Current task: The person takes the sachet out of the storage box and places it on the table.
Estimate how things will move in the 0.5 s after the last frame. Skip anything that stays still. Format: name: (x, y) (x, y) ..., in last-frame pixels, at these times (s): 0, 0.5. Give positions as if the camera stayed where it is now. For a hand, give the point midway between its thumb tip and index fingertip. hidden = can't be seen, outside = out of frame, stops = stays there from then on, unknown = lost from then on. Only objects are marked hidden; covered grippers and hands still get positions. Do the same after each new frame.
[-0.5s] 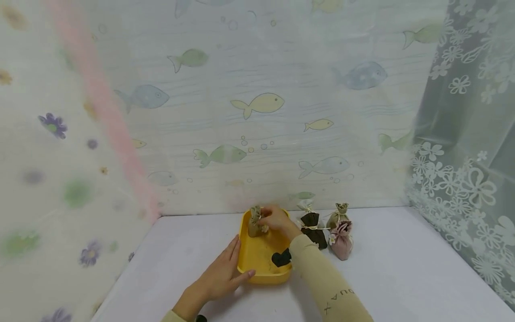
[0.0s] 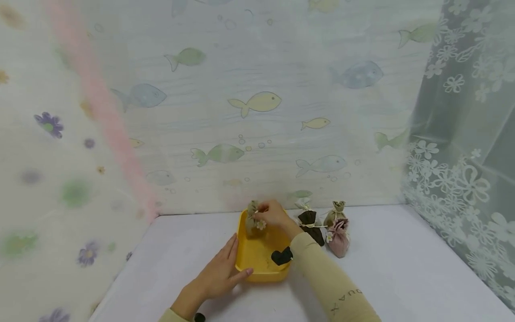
olive green cloth sachet: (254, 222) (265, 215)
right hand: (252, 213) (263, 209)

